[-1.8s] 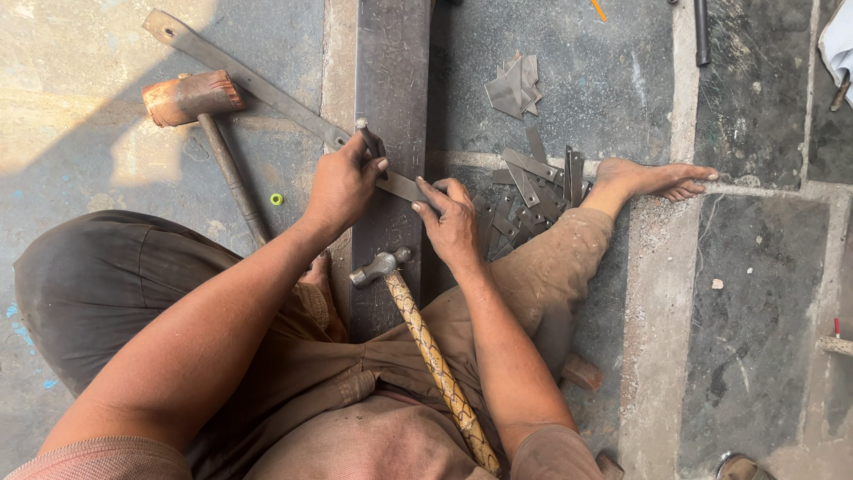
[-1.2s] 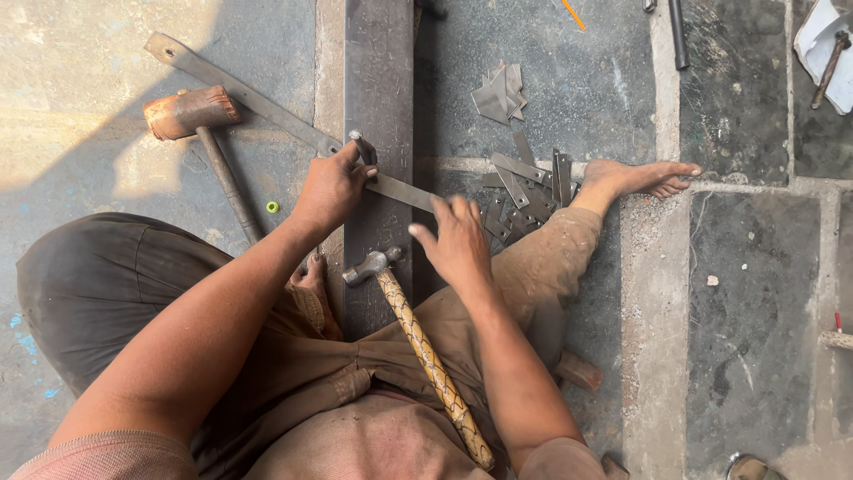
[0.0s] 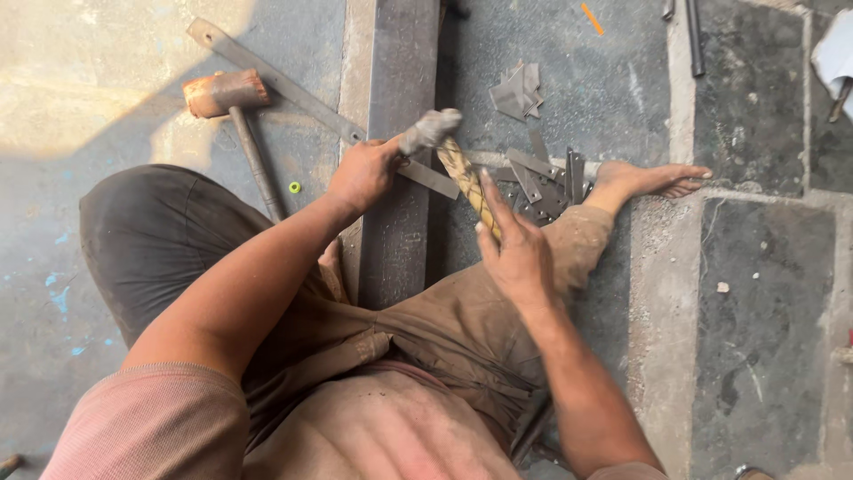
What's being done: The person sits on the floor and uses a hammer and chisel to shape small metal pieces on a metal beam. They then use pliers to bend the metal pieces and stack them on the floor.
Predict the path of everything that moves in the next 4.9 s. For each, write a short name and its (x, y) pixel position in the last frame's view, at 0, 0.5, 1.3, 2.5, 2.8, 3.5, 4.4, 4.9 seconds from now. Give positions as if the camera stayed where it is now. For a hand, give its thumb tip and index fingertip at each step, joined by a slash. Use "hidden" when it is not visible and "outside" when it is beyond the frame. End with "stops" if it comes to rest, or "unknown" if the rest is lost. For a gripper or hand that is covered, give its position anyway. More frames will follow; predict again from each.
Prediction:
ball-peen hammer with yellow patterned handle: (467, 180) (751, 275) (424, 303) (463, 205) (512, 231) hidden hidden hidden
thin steel chisel: (401, 142) (406, 144) (393, 104) hidden hidden hidden hidden hidden
left hand: (401, 158)/(401, 150) (402, 155)/(400, 152) (403, 121)/(395, 114) unknown
right hand: (495, 222)/(504, 187) (669, 240)/(745, 235) (417, 322)/(416, 303) (436, 215)/(442, 209) (532, 266)/(529, 262) outside outside outside

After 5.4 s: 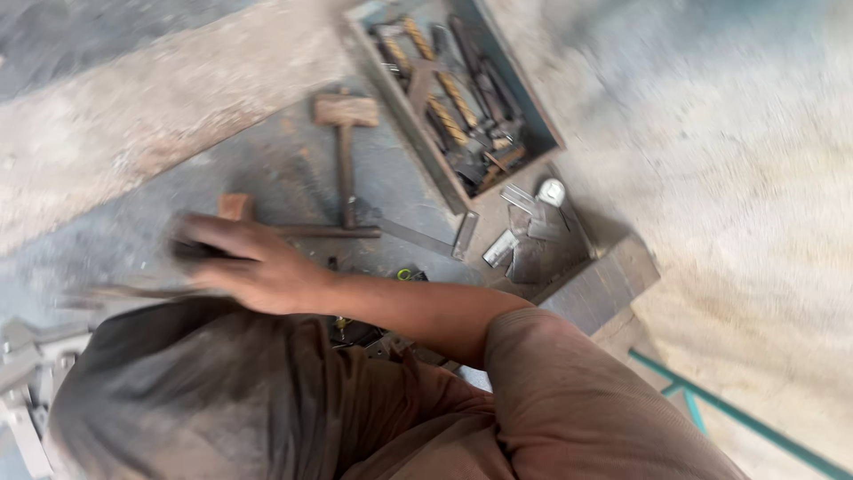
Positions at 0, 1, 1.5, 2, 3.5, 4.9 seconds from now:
steel pliers: (193, 251) outside outside outside outside outside
short metal strip with hole: hidden hidden hidden hidden (19, 419) outside
left hand: (2, 404)/outside outside outside outside outside outside
right hand: (192, 273)/(176, 255) outside outside outside outside/(14, 326) outside

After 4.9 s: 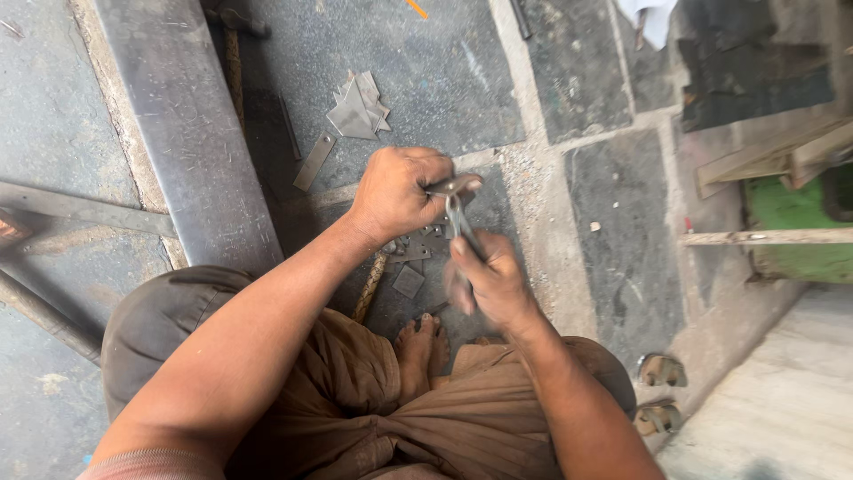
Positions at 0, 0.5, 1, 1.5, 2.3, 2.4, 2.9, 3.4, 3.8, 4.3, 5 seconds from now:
steel pliers: (461, 224) (471, 166) (488, 140) (463, 117) (409, 142) (415, 144) (404, 137) (397, 173) (446, 121) (511, 113) (463, 113)
short metal strip with hole: (450, 187) (340, 183) (261, 181) stops
short metal strip with hole: (395, 203) (395, 203) (388, 198) (386, 170) (379, 97) (387, 102) (383, 99) (392, 98) (340, 124) (338, 131) (338, 131)
short metal strip with hole: hidden hidden hidden hidden hidden hidden hidden hidden hidden (386, 184) (377, 148)
left hand: (475, 189)/(433, 194) (356, 164)/(325, 135) (382, 212)/(403, 202) (388, 181)/(389, 164) (399, 97)/(382, 98) (386, 106)/(383, 99) (375, 97)/(375, 90) (427, 100)/(413, 88) (362, 132)/(342, 96) (375, 209)/(372, 192) (407, 168)/(396, 158)
right hand: (455, 240)/(454, 262) (458, 175)/(474, 201) (485, 156)/(473, 164) (459, 140)/(453, 152) (414, 166)/(416, 165) (414, 158)/(422, 156) (402, 151)/(413, 167) (409, 164)/(407, 196) (448, 131)/(437, 156) (504, 122)/(490, 139) (463, 135)/(455, 138)

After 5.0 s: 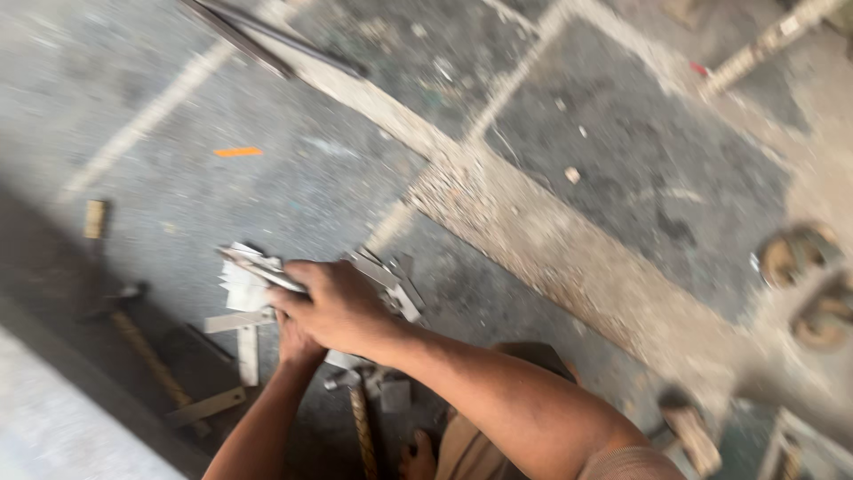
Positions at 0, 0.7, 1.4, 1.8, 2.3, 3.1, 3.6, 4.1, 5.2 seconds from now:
steel pliers: (264, 272) (244, 321) (236, 335) (239, 336) (244, 332) (271, 307) (323, 261) (295, 257) (225, 374)
short metal strip with hole: (255, 326) (164, 336) (137, 343) (143, 339) (158, 340) (209, 339) (245, 335) (259, 351) (259, 351)
left hand: (330, 288)/(317, 286) (185, 339)/(176, 313) (174, 333)/(174, 310) (179, 328)/(180, 308) (190, 331)/(195, 307) (231, 330)/(214, 316) (284, 351)/(264, 349) (346, 335)/(339, 318) (169, 333)/(156, 333)
right hand: (274, 295)/(282, 292) (250, 347)/(265, 327) (233, 351)/(253, 350) (230, 355)/(259, 352) (237, 351)/(275, 350) (261, 342)/(303, 327) (278, 256)/(299, 256) (300, 281)/(323, 291) (237, 395)/(241, 394)

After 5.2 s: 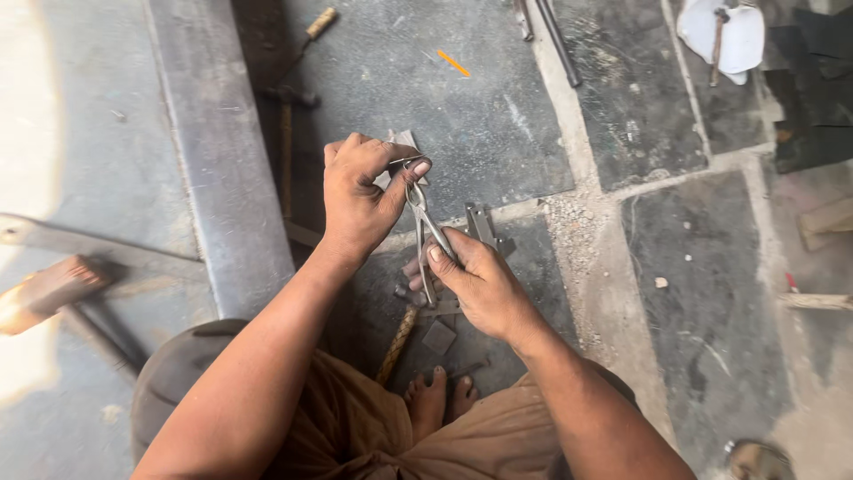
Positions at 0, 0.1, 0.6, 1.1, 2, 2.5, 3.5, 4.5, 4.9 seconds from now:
steel pliers: (426, 227) (431, 220) (419, 207) (406, 248) (541, 231) (557, 225) (487, 186) (477, 213) (530, 333)
short metal strip with hole: (405, 161) (413, 160) (407, 158) (399, 200) (369, 214) stops
short metal strip with hole: hidden hidden hidden hidden hidden hidden (424, 271) (407, 188) (422, 214)
left hand: (427, 166)/(419, 158) (423, 168)/(423, 157) (409, 161)/(405, 146) (428, 188)/(423, 178) (407, 291)/(416, 280) (377, 287)/(379, 284) (413, 268)/(414, 264) (413, 212)/(403, 185) (433, 232)/(420, 211)
right hand: (433, 248)/(416, 249) (434, 243)/(418, 247) (419, 223)/(414, 246) (385, 270)/(394, 293) (516, 224)/(530, 213) (542, 217)/(538, 211) (475, 205)/(490, 228) (463, 226)/(471, 255) (507, 357)/(511, 367)

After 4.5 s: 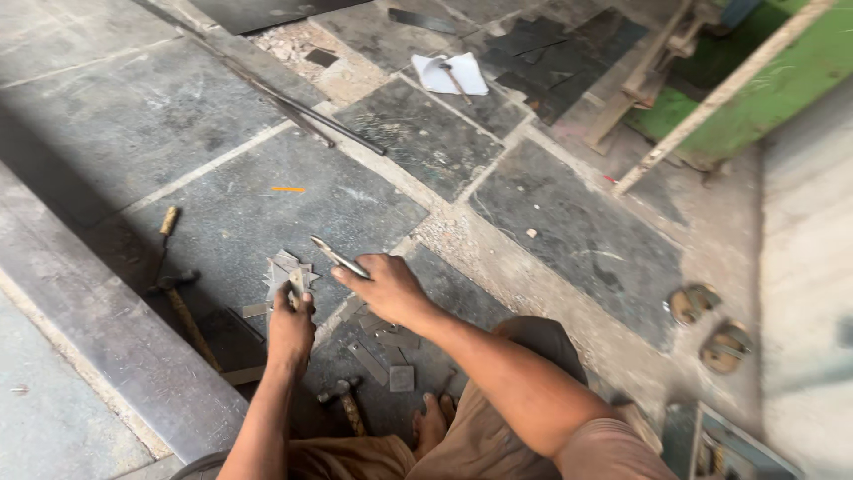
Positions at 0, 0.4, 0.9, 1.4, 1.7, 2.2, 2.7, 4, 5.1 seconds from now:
steel pliers: (341, 259) (402, 296) (348, 304) (318, 304) (326, 266) (355, 272) (390, 314) (382, 315) (374, 313)
short metal strip with hole: (296, 283) (303, 309) (293, 320) (318, 300) (332, 289) (312, 248) (332, 270) (308, 289) (307, 285)
left hand: (310, 295)/(294, 284) (331, 297)/(316, 291) (312, 306)/(311, 308) (348, 315)/(339, 301) (347, 303)/(347, 310) (321, 269)/(322, 266) (355, 293)/(355, 267) (360, 289)/(357, 272) (327, 322)/(308, 307)
right hand: (336, 272)/(360, 289) (396, 318)/(414, 328) (344, 328)/(374, 331) (324, 318)/(353, 321) (325, 275)/(355, 284) (356, 287)/(367, 298) (398, 330)/(390, 333) (378, 337)/(397, 345) (381, 336)/(407, 334)

